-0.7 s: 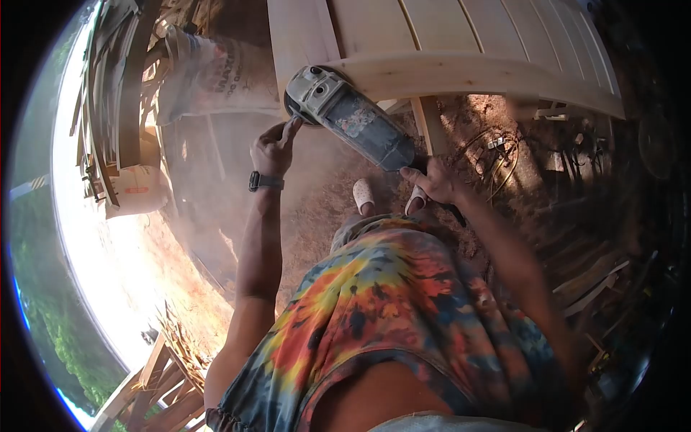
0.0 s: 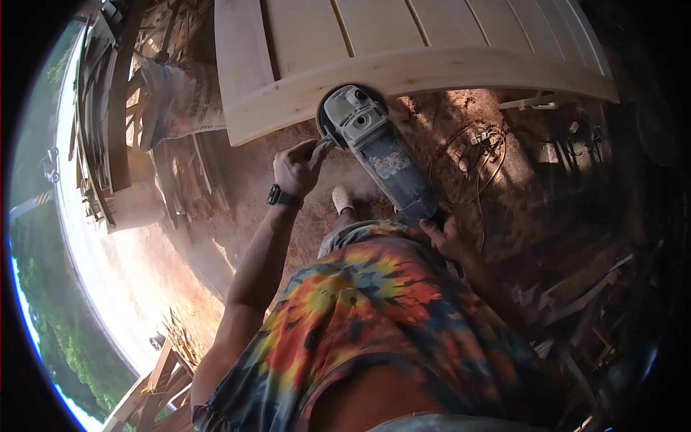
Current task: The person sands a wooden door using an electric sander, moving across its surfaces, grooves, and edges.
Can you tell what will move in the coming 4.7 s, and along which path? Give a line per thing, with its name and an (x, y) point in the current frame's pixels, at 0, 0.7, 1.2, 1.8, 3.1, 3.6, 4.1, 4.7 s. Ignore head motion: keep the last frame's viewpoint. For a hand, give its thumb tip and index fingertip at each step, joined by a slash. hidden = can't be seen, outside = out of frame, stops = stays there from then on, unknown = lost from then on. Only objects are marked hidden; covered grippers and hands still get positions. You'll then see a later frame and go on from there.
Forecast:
gray electric disc sander: (380, 153) (529, 103) (421, 96) (265, 143) (592, 124) (535, 80) (326, 105) (500, 72)
left hand: (329, 144)/(323, 144) (501, 74)/(486, 75) (369, 100)/(361, 105) (221, 167)/(225, 166) (583, 91)/(572, 91) (509, 67)/(499, 67) (268, 130)/(277, 144) (469, 50)/(458, 54)
right hand: (419, 224)/(429, 229) (546, 161)/(539, 161) (475, 145)/(481, 160) (314, 176)/(334, 169) (594, 171)/(586, 176) (567, 130)/(564, 142) (395, 131)/(408, 132) (530, 129)/(523, 135)

